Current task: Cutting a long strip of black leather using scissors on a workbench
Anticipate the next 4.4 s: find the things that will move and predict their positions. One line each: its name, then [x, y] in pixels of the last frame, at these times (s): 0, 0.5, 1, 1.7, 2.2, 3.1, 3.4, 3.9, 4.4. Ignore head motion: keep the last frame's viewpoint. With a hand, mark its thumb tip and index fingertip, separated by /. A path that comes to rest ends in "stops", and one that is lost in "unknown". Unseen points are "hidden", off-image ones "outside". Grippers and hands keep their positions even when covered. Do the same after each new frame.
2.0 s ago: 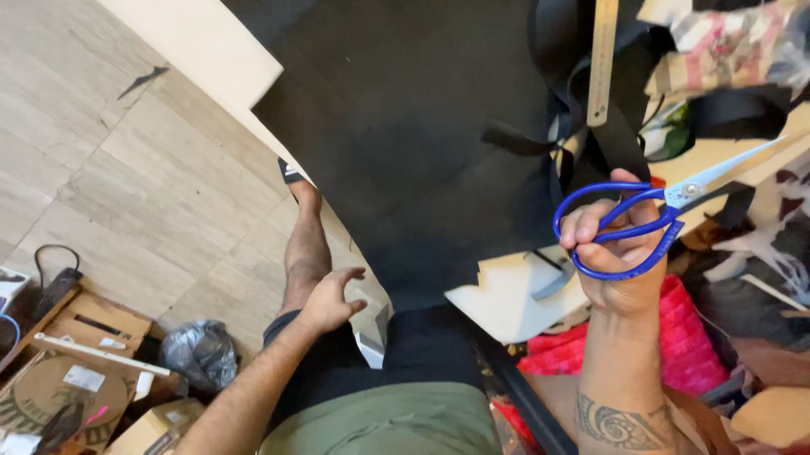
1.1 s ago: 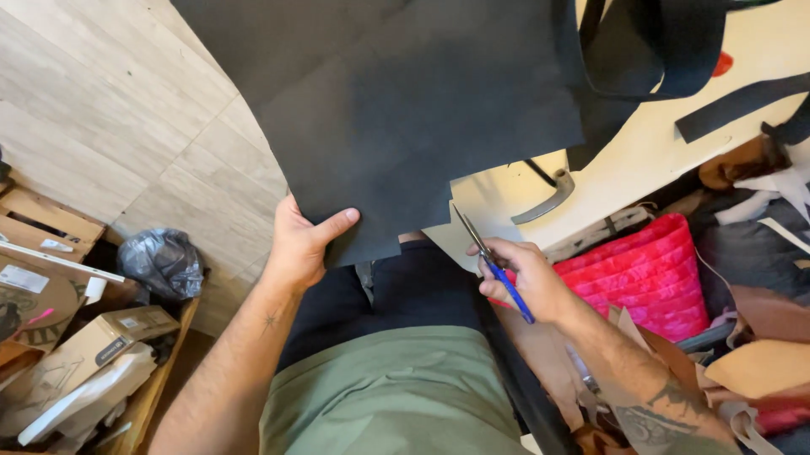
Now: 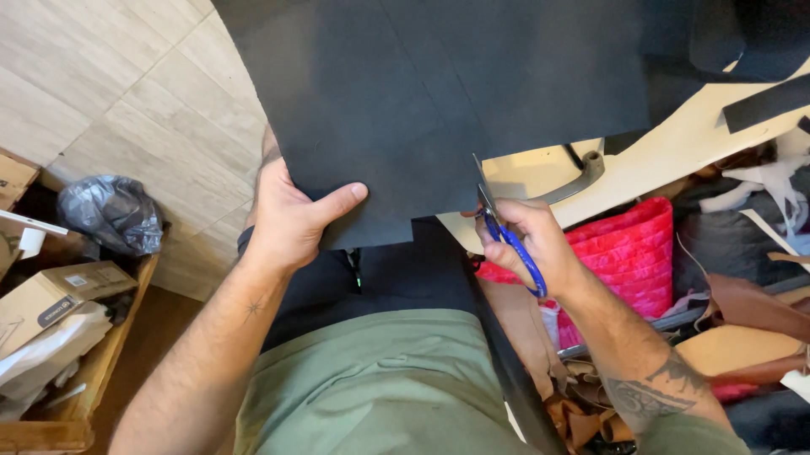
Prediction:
blue-handled scissors: [497, 225] [497, 224] [493, 221] [491, 218] [489, 218] [487, 208] [485, 205] [481, 199] [480, 193]
large black leather sheet: [468, 76] [464, 69] [460, 63] [454, 39] [444, 34] [435, 30] [430, 23] [426, 15] [422, 9]
right hand: [479, 249]/[486, 246] [476, 240]/[488, 241] [474, 235]/[482, 236] [472, 229]/[473, 232] [469, 227]/[476, 231] [468, 214]/[499, 233] [464, 214]/[496, 233] [450, 209]/[483, 223] [448, 198]/[484, 225]

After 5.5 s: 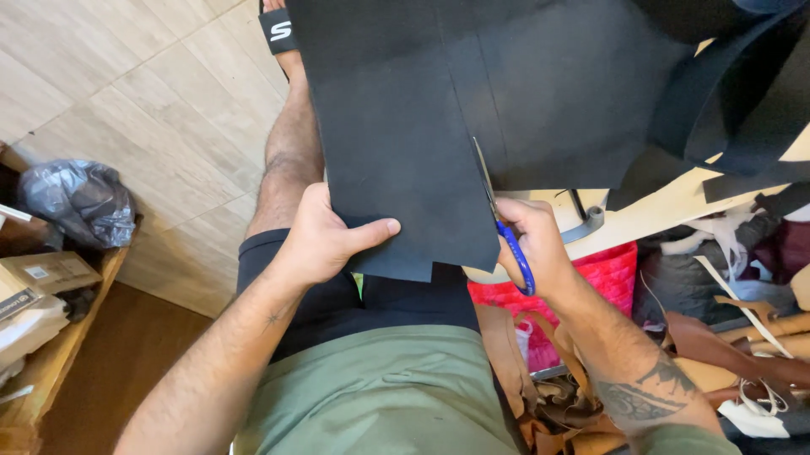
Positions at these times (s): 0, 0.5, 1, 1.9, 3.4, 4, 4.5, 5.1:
blue-handled scissors: [499, 220] [498, 219] [498, 217] [492, 202] [492, 183] [490, 183] [487, 179] [489, 162]
large black leather sheet: [525, 95] [527, 95] [529, 92] [528, 82] [538, 68] [537, 65] [538, 62] [545, 51]
right hand: [461, 222]/[489, 238] [466, 222]/[494, 249] [470, 221]/[497, 253] [466, 207]/[490, 231] [458, 190]/[478, 212] [462, 188]/[481, 214] [456, 183]/[474, 212] [461, 171]/[485, 198]

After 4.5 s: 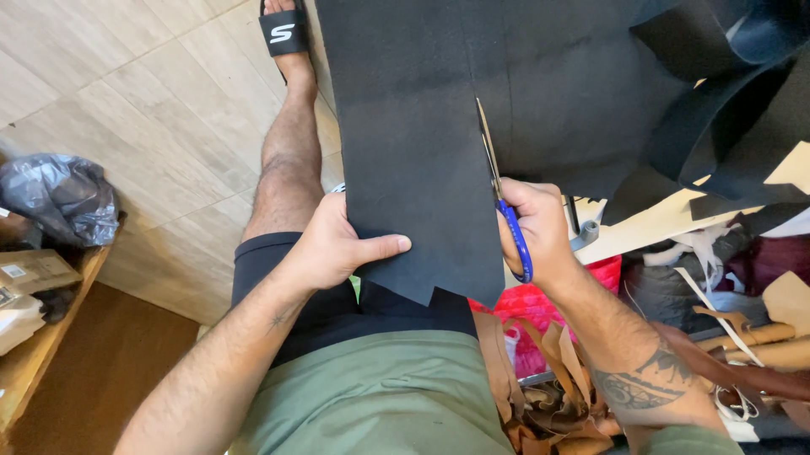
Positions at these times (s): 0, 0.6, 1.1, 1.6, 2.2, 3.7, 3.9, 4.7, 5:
blue-handled scissors: [499, 195] [500, 178] [500, 182] [500, 176] [503, 162] [496, 159] [494, 157] [493, 145] [493, 139]
large black leather sheet: [551, 86] [558, 77] [559, 76] [568, 65] [571, 57] [563, 52] [565, 49] [565, 37] [566, 30]
wide black leather strip: [420, 171] [423, 165] [422, 166] [424, 153] [426, 148] [423, 143] [422, 141] [420, 137] [417, 133]
left hand: [412, 237]/[406, 215] [415, 242]/[413, 216] [417, 240]/[413, 217] [407, 143]/[393, 129] [418, 152]/[401, 136] stops
right hand: [469, 197]/[483, 225] [475, 186]/[494, 211] [469, 178]/[486, 213] [464, 177]/[484, 209] [469, 166]/[478, 192] [456, 151]/[476, 194] [452, 152]/[471, 193] [462, 134]/[482, 186] [461, 137]/[483, 180]

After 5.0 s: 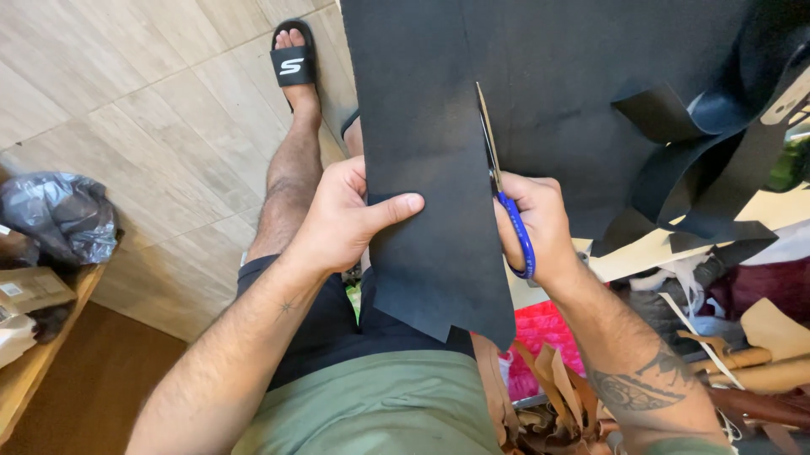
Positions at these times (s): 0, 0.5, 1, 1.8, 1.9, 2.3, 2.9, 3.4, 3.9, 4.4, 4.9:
blue-handled scissors: [499, 186] [497, 175] [500, 176] [498, 157] [496, 159] [496, 158] [493, 139] [493, 144] [494, 127] [494, 126] [488, 107]
large black leather sheet: [561, 99] [560, 96] [571, 84] [567, 72] [567, 72] [572, 68] [577, 49] [593, 25] stops
wide black leather strip: [430, 177] [430, 176] [433, 156] [435, 142] [434, 142] [435, 141] [434, 129] [431, 123] [430, 113] stops
left hand: [426, 196]/[415, 183] [425, 200]/[415, 184] [416, 109]/[417, 120] [410, 90]/[417, 124] [410, 89]/[417, 121] [409, 86]/[417, 122] [413, 84]/[420, 118] [411, 95]/[421, 128] [411, 95]/[423, 127] [406, 101]/[416, 129] [410, 105]/[420, 133]
right hand: [471, 184]/[489, 219] [470, 170]/[488, 213] [467, 170]/[483, 214] [465, 149]/[473, 190] [465, 151]/[473, 192] [462, 150]/[472, 195] [466, 125]/[472, 178] [462, 130]/[472, 183] [475, 118]/[488, 170] [471, 121]/[487, 170] [461, 99]/[487, 157]

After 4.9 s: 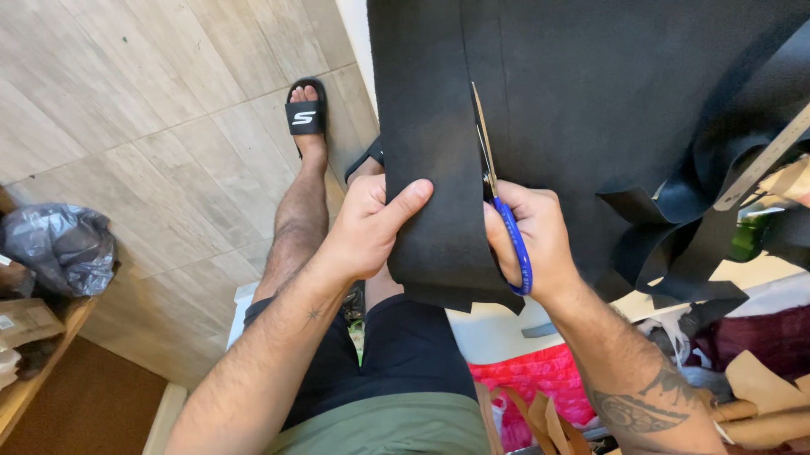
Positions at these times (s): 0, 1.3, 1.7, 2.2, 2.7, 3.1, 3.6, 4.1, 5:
blue-handled scissors: [492, 193] [493, 183] [492, 184] [489, 183] [487, 163] [487, 164] [488, 154] [486, 148] [488, 126]
large black leather sheet: [580, 126] [593, 106] [591, 107] [591, 105] [590, 104] [591, 102] [589, 98] [599, 82] [600, 67]
wide black leather strip: [438, 183] [436, 157] [439, 156] [440, 155] [439, 155] [441, 153] [438, 151] [440, 147] [438, 143]
left hand: [423, 180]/[431, 203] [405, 98]/[415, 128] [403, 100]/[414, 133] [407, 102]/[417, 133] stops
right hand: [471, 187]/[491, 232] [462, 180]/[479, 220] [460, 175]/[474, 223] [457, 168]/[466, 217] [462, 155]/[467, 207] [460, 151]/[461, 205] [461, 141]/[464, 197] [457, 136]/[467, 194] [464, 124]/[474, 179]

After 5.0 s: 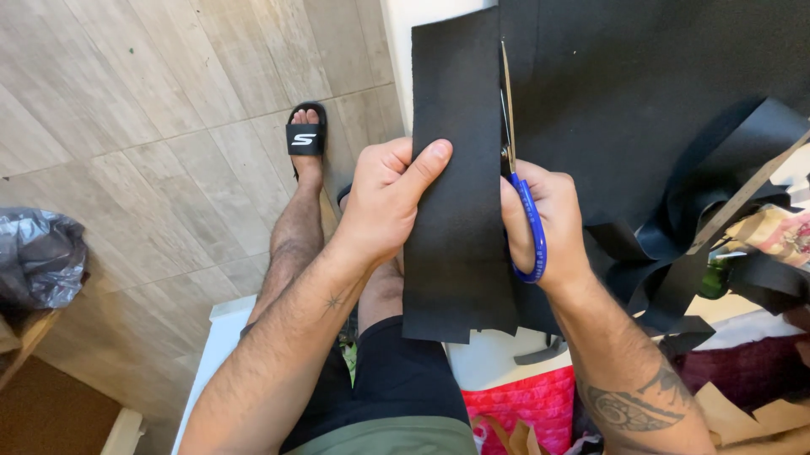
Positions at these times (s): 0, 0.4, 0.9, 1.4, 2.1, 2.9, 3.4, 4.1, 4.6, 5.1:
blue-handled scissors: [513, 169] [514, 162] [512, 155] [511, 144] [509, 129] [612, 267] [742, 355] [575, 284] [567, 285] [579, 411]
large black leather sheet: [607, 126] [609, 126] [608, 123] [612, 125] [617, 120] [714, 203] stops
wide black leather strip: [458, 179] [458, 181] [459, 181] [457, 181] [455, 182] [431, 247] [592, 238] outside outside hidden
left hand: [436, 142]/[441, 173] [435, 145]/[440, 176] [437, 143]/[441, 176] [435, 146]/[440, 177] [435, 144]/[444, 172] [423, 241]/[425, 263] unknown
right hand: [492, 167]/[496, 215] [488, 162]/[502, 213] [487, 145]/[495, 202] [483, 137]/[497, 200] [489, 129]/[493, 192] [593, 282]/[569, 245] [717, 350]/[721, 300] [543, 327]/[618, 294] [586, 326]/[589, 297] [553, 438]/[546, 391]

